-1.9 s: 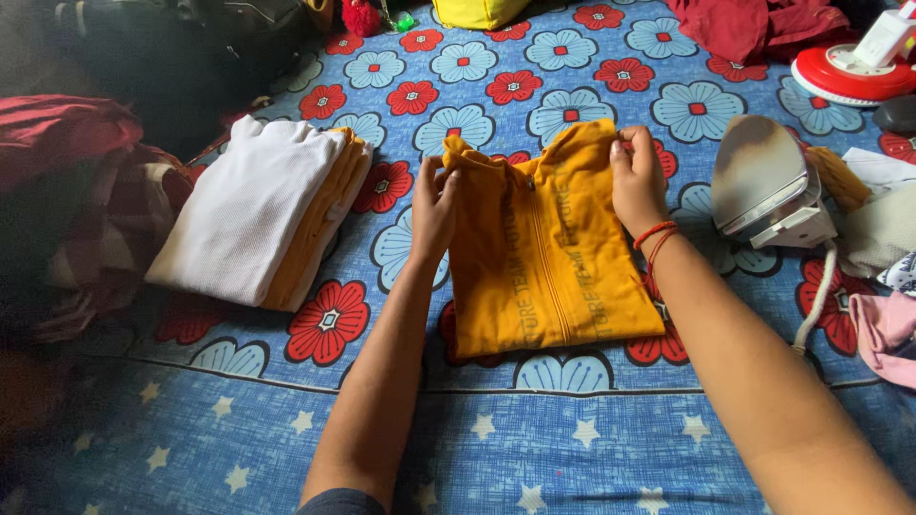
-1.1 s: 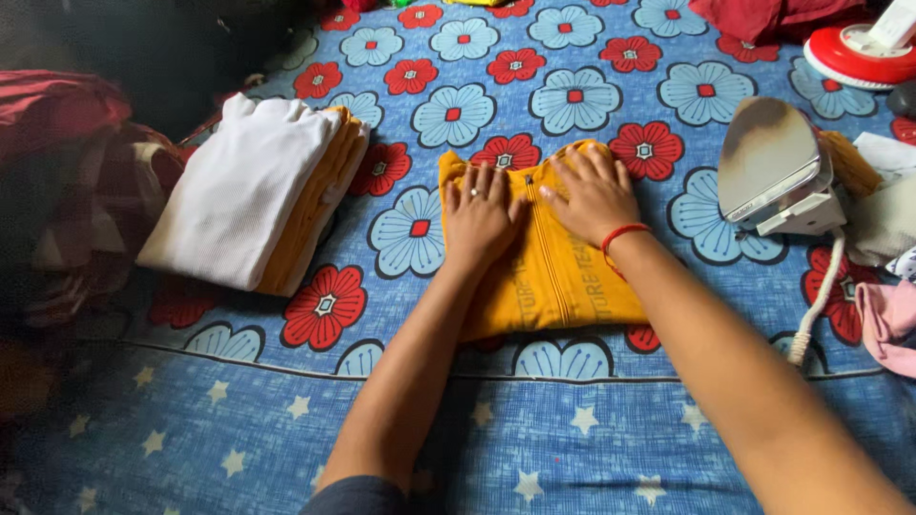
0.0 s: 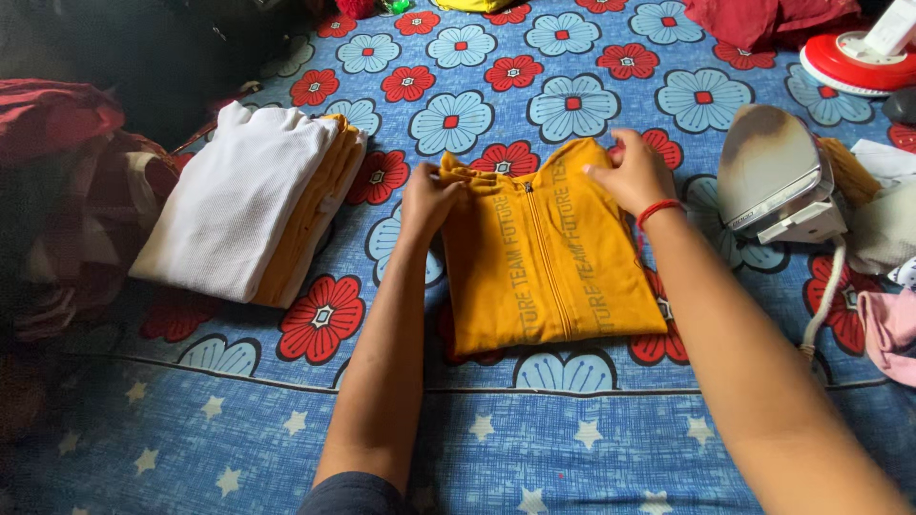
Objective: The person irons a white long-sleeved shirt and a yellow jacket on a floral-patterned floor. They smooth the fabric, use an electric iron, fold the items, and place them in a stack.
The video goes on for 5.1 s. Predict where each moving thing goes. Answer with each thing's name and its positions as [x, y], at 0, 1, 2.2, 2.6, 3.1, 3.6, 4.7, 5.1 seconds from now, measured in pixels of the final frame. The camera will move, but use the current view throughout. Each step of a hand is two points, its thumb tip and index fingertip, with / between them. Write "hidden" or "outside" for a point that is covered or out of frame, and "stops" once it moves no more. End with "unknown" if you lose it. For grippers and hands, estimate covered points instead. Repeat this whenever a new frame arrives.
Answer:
yellow zip-up jacket: [547, 255] [565, 183] [546, 268] stops
white electric iron: [779, 177] [779, 177] [779, 177] [779, 177] [784, 176] [738, 155] [535, 195] [527, 194]
left hand: [462, 183]/[442, 171] [451, 183]/[456, 161] [544, 205]/[550, 177] [588, 266]/[590, 215] [534, 192]/[523, 172] [460, 172]/[458, 159] [442, 176]/[448, 161] [444, 181]/[446, 165]
right hand: [585, 169]/[613, 137] [694, 132]/[676, 112] [752, 109]/[742, 111] [833, 163]/[846, 169] [807, 159]/[823, 160] [730, 143]/[734, 135] [535, 159]/[533, 136] [526, 163]/[525, 133]

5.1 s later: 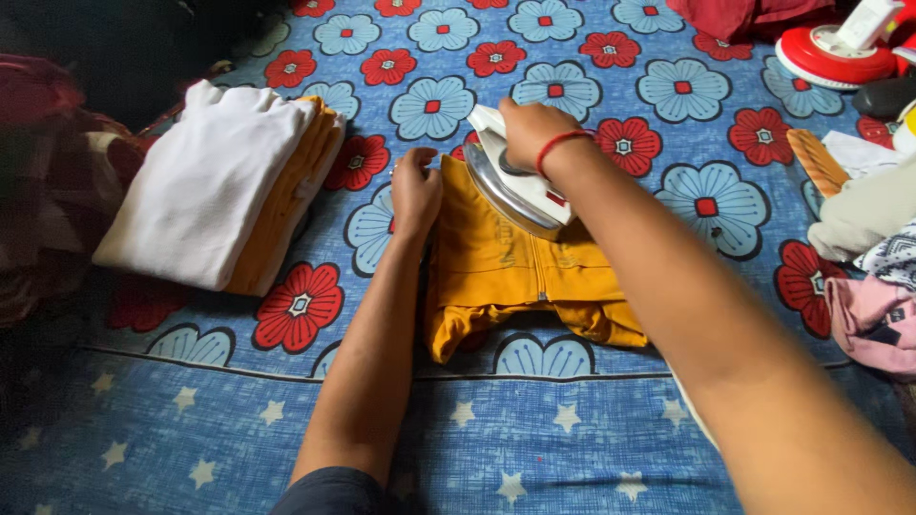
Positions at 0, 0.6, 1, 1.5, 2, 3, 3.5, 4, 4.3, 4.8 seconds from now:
white electric iron: [515, 179] [564, 199] [568, 173] [604, 204] [592, 177] [537, 213] [497, 185] [502, 211] [491, 190] [490, 205]
left hand: [429, 168]/[431, 152] [498, 186]/[492, 153] [506, 195]/[479, 160] [504, 195]/[477, 161] [504, 194]/[476, 161] [437, 178]/[419, 161] [417, 188]/[416, 162] stops
right hand: [512, 150]/[512, 120] [573, 163]/[581, 133] [573, 139]/[590, 107] [607, 179]/[623, 144] [603, 142]/[614, 117] [528, 177]/[534, 159] [487, 147]/[495, 147] [497, 177]/[500, 157] [488, 152]/[489, 150] [480, 180]/[480, 167]

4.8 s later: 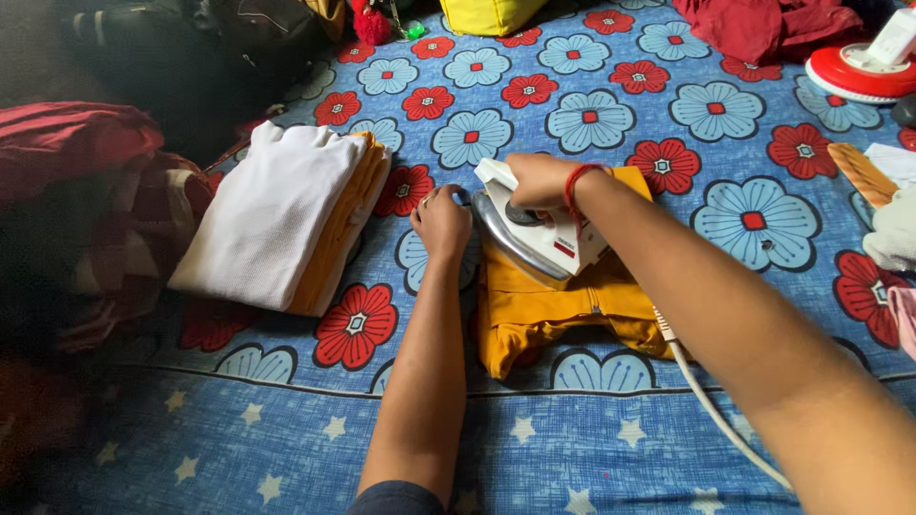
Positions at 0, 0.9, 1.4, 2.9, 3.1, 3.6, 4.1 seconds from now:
white electric iron: [537, 225] [612, 272] [603, 349] [724, 170] [720, 172] [700, 176] [758, 188]
left hand: [456, 209]/[457, 189] [464, 199]/[467, 185] [468, 195]/[467, 187] [497, 204]/[483, 191] [504, 199]/[487, 188] [506, 206]/[506, 203] [505, 204]/[497, 197]
right hand: [521, 201]/[520, 189] [591, 257]/[555, 235] [603, 328]/[548, 304] [737, 119]/[773, 89] [700, 86]/[722, 58] [712, 152]/[731, 136] [739, 103]/[748, 85]

